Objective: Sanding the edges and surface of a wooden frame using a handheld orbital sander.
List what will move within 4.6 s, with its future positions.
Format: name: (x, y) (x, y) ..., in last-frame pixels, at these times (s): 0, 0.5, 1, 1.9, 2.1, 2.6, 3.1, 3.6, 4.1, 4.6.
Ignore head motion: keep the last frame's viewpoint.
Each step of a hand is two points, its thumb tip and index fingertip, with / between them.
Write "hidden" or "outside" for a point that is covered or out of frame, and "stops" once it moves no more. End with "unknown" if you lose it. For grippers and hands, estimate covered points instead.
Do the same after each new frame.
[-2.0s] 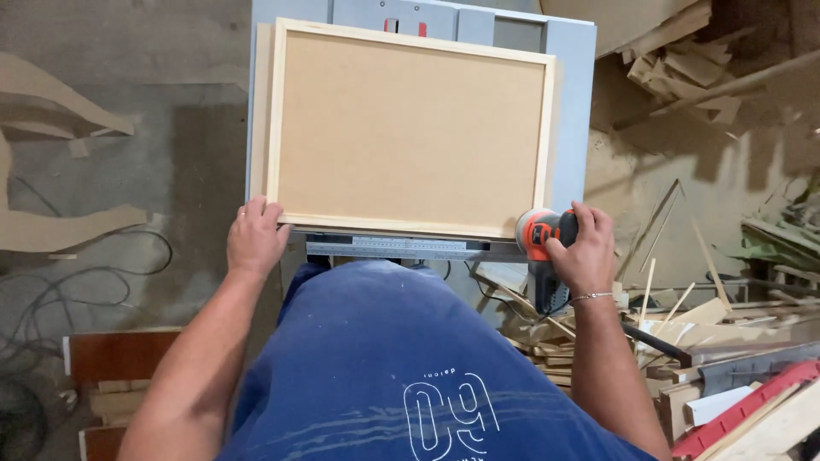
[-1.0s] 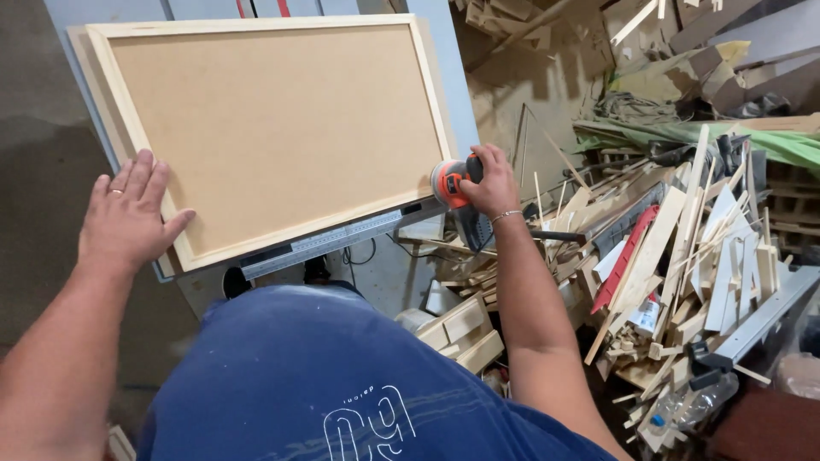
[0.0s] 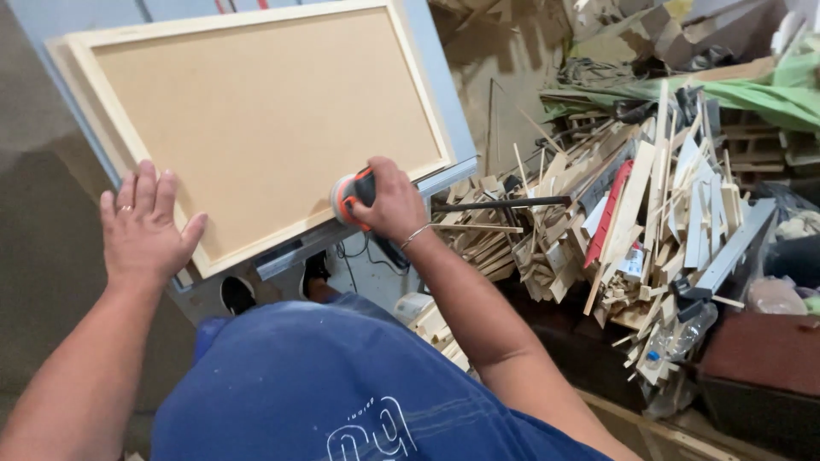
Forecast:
orange and black orbital sander: (359, 200) (403, 170) (455, 157) (383, 185) (356, 196) (294, 227) (227, 268) (207, 280) (210, 281) (227, 261)
left hand: (203, 218)/(169, 175) (206, 211)/(168, 169) (201, 223)/(163, 166) (192, 242)/(170, 169) (196, 241)/(171, 175) (194, 241)/(169, 176) (193, 244)/(167, 174) (192, 245)/(165, 175) (191, 242)/(165, 175) (184, 219)/(165, 172)
right hand: (356, 205)/(369, 169) (404, 176)/(416, 131) (459, 151)/(477, 112) (388, 191)/(390, 144) (360, 208)/(359, 157) (302, 243)/(289, 191) (230, 288)/(203, 240) (219, 299)/(181, 262) (234, 300)/(178, 267) (245, 280)/(203, 238)

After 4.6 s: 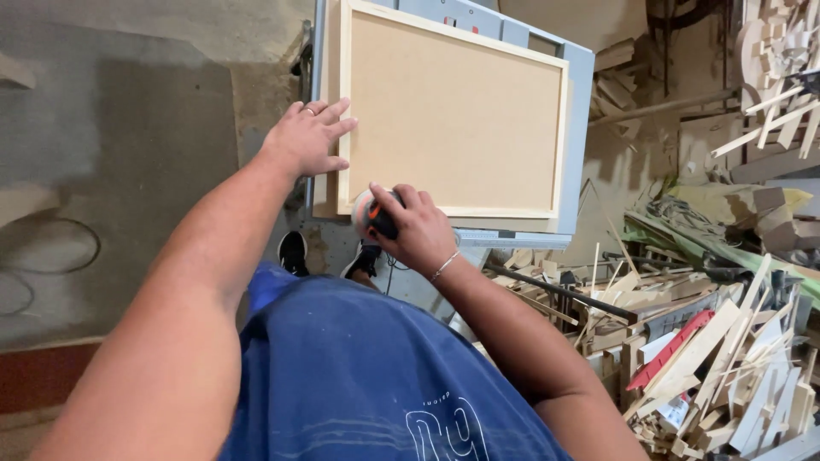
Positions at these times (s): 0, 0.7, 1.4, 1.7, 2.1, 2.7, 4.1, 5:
orange and black orbital sander: (377, 215) (420, 198) (529, 213) (563, 223) (562, 221) (507, 209) (361, 213) (482, 209)
left hand: (347, 167)/(353, 125) (359, 150)/(352, 108) (362, 156)/(355, 114) (361, 163)/(355, 114) (351, 181)/(357, 113) (353, 182)/(359, 114) (353, 176)/(358, 117) (359, 174)/(354, 116)
right hand: (379, 237)/(374, 188) (414, 214)/(434, 166) (534, 214)/(562, 180) (571, 220)/(601, 193) (570, 218)/(594, 190) (511, 210)/(533, 174) (355, 235)/(354, 182) (483, 222)/(511, 182)

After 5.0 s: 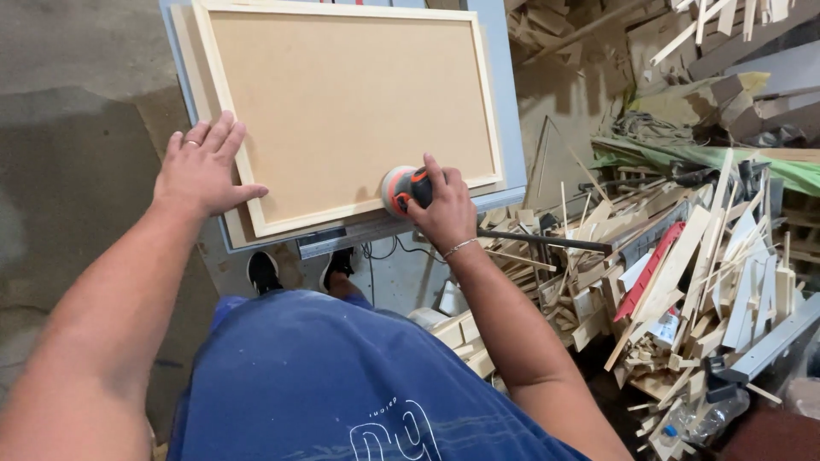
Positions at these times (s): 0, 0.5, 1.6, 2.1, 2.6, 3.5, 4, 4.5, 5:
orange and black orbital sander: (406, 192) (481, 180) (449, 197) (431, 208) (428, 211) (376, 250) (319, 292) (303, 288) (400, 229)
left hand: (265, 191)/(240, 130) (268, 189)/(242, 125) (262, 205)/(224, 218) (264, 208)/(230, 225) (264, 217)/(234, 233) (273, 251)/(245, 268) (275, 267)/(249, 283) (256, 232)/(215, 241) (257, 235)/(228, 255)
right hand: (411, 205)/(428, 156) (485, 181)/(509, 142) (451, 208)/(458, 159) (436, 220)/(443, 172) (433, 223)/(441, 176) (386, 262)/(368, 221) (337, 308)/(297, 283) (325, 306)/(278, 273) (416, 244)/(393, 206)

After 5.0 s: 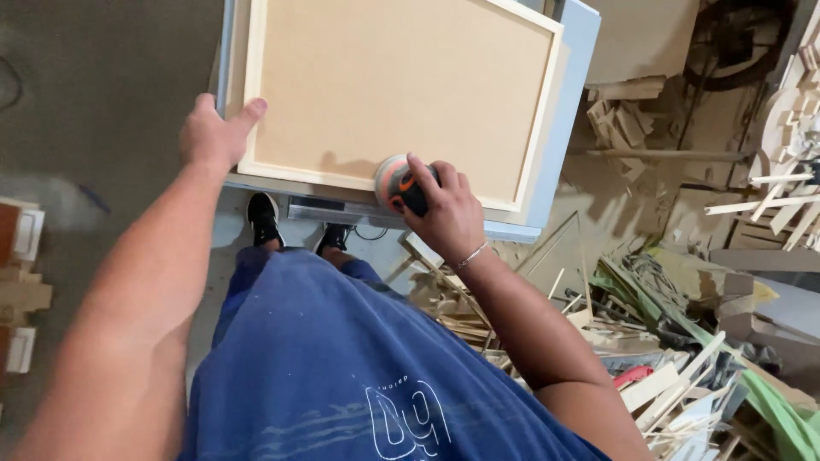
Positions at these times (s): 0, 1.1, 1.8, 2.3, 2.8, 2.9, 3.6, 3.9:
orange and black orbital sander: (402, 186) (505, 219) (372, 210) (267, 201) (253, 177) (265, 176) (403, 197) (449, 209)
left hand: (260, 102)/(217, 106) (261, 107)/(207, 109) (265, 113)/(218, 125) (259, 116)/(215, 130) (258, 114)/(204, 114) (261, 111)/(204, 113) (247, 104)/(203, 115) (246, 103)/(208, 121)
right hand: (407, 213)/(411, 157) (509, 237)/(522, 194) (379, 230)/(379, 178) (273, 222)/(255, 168) (248, 205)/(242, 141) (263, 203)/(258, 138) (403, 213)/(432, 164) (450, 215)/(485, 176)

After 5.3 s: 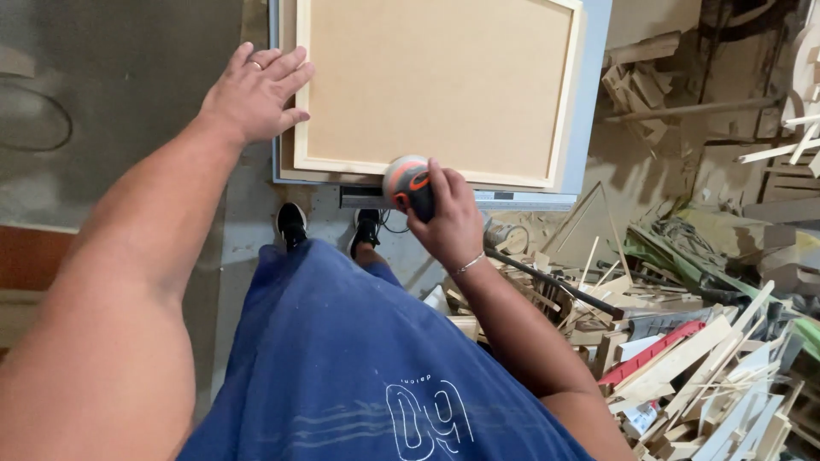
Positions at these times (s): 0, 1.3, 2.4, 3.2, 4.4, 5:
orange and black orbital sander: (410, 186) (453, 170) (528, 178) (367, 172) (382, 161) (495, 176)
right hand: (410, 207)/(431, 162) (454, 191)/(481, 147) (536, 183)/(560, 139) (364, 189)/(367, 137) (371, 179)/(386, 125) (499, 184)/(526, 139)

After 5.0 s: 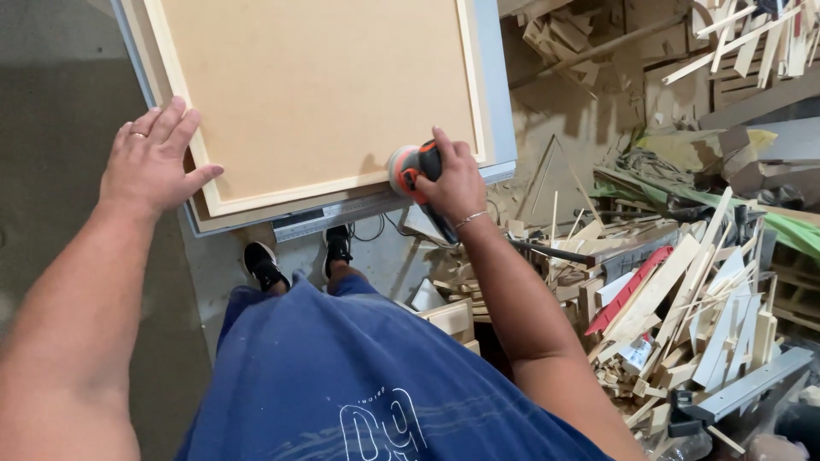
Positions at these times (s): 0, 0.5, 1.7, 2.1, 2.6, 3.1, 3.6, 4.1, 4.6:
orange and black orbital sander: (416, 173) (466, 165) (503, 122) (495, 75) (494, 117) (494, 145) (490, 87) (487, 15) outside
left hand: (218, 166)/(195, 111) (217, 168)/(194, 113) (397, 166)/(373, 114) (400, 166)/(370, 113) (401, 168)/(369, 115) (398, 169)/(367, 113) (392, 169)/(367, 110) (405, 158)/(383, 91) (406, 157)/(384, 89)
right hand: (422, 179)/(435, 129) (471, 161)/(496, 120) (502, 133)/(519, 88) (499, 81)/(514, 31) (499, 128)/(510, 79) (496, 155)/(514, 109) (493, 96)/(515, 46) (490, 18)/outside outside

